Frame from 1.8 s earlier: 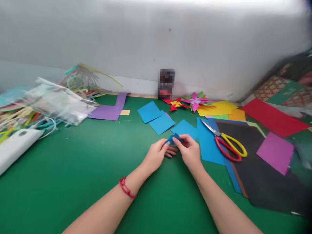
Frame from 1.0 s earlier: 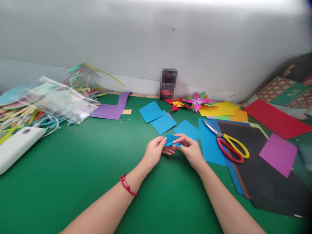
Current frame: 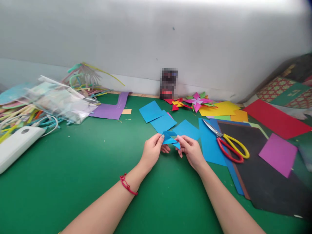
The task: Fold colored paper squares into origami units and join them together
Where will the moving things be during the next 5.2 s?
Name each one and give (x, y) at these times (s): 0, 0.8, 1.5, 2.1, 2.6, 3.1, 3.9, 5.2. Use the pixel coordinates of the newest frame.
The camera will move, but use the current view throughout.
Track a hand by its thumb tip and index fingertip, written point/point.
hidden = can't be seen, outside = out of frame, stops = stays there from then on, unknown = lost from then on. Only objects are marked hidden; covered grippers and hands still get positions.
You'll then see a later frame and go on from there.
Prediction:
left hand: (166, 136)/(169, 142) (167, 140)/(171, 144) (169, 140)/(171, 145) (167, 136)/(169, 143) (172, 139)/(173, 145) (174, 143)/(176, 145) (175, 146)/(177, 146) (174, 147)/(175, 149)
right hand: (179, 138)/(175, 140) (176, 142)/(170, 139) (176, 141)/(171, 140) (174, 146)/(174, 140) (175, 141)/(181, 143) (178, 138)/(184, 142) (179, 138)/(183, 140) (178, 140)/(179, 139)

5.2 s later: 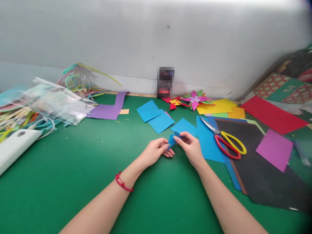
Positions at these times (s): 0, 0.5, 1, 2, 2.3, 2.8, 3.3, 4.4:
folded blue paper origami unit: (173, 140) (173, 141) (175, 138) (173, 133) (172, 130) (173, 129) stops
left hand: (173, 145)/(173, 148) (173, 148)/(175, 151) (174, 147)/(171, 142) (173, 142)/(172, 146) (173, 138)/(171, 142) (173, 138)/(172, 140) (172, 135)/(173, 141) (172, 136)/(175, 139)
right hand: (176, 139)/(177, 137) (176, 137)/(178, 137) (179, 135)/(181, 137) (178, 130)/(179, 133) (177, 126)/(178, 128) (177, 125)/(178, 128) (177, 126)/(178, 128) (179, 125)/(181, 127)

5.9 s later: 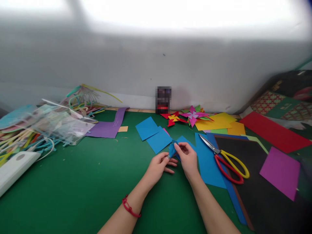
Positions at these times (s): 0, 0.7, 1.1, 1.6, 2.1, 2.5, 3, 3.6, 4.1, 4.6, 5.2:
left hand: (172, 156)/(173, 156) (173, 159)/(172, 163) (173, 158)/(173, 153) (171, 158)/(174, 165) (169, 156)/(174, 163) (169, 154)/(174, 162) (171, 154)/(172, 159) (175, 159)/(176, 164) (176, 162)/(175, 168) stops

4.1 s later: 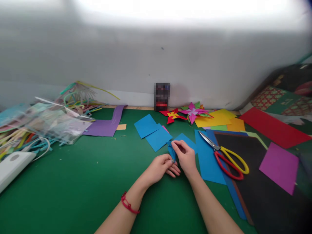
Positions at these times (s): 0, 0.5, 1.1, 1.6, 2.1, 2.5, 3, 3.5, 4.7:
left hand: (176, 160)/(175, 165) (175, 160)/(175, 165) (176, 161)/(176, 165) (176, 157)/(175, 163) (173, 155)/(171, 160) (174, 158)/(172, 162) (174, 156)/(174, 158) (173, 157)/(173, 162) (173, 156)/(170, 152)
right hand: (174, 144)/(171, 144) (177, 144)/(175, 144) (179, 144)/(178, 143) (175, 143)/(176, 135) (173, 144)/(167, 140) (171, 144)/(167, 146) (173, 144)/(174, 149) (171, 145)/(172, 150) (172, 145)/(176, 152)

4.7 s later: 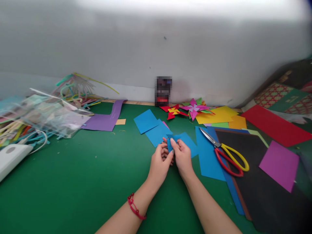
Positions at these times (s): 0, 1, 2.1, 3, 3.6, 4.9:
left hand: (173, 152)/(170, 148) (169, 151)/(171, 151) (167, 150)/(170, 162) (171, 153)/(172, 160) (167, 149)/(174, 158) (172, 150)/(175, 165)
right hand: (172, 140)/(176, 148) (170, 141)/(172, 150) (169, 141)/(169, 149) (174, 140)/(172, 143) (173, 140)/(171, 141) (171, 142)/(170, 144)

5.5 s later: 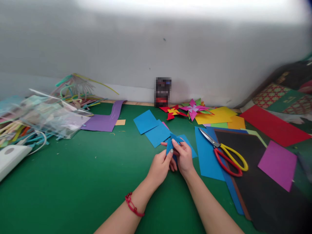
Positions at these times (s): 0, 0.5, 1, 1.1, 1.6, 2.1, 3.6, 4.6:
folded blue paper origami unit: (171, 143) (172, 142) (171, 144) (170, 144) (169, 145) (170, 145) (173, 152) (169, 147)
left hand: (173, 151)/(175, 161) (172, 149)/(177, 164) (174, 150)/(175, 158) (173, 149)/(175, 158) (171, 149)/(173, 158) (172, 149)/(174, 159) (176, 156)/(175, 163) (172, 150)/(172, 163)
right hand: (174, 140)/(171, 143) (174, 140)/(171, 142) (174, 141)/(171, 144) (172, 142)/(171, 144) (172, 141)/(174, 150) (173, 141)/(175, 150) (174, 142)/(175, 154) (173, 142)/(176, 161)

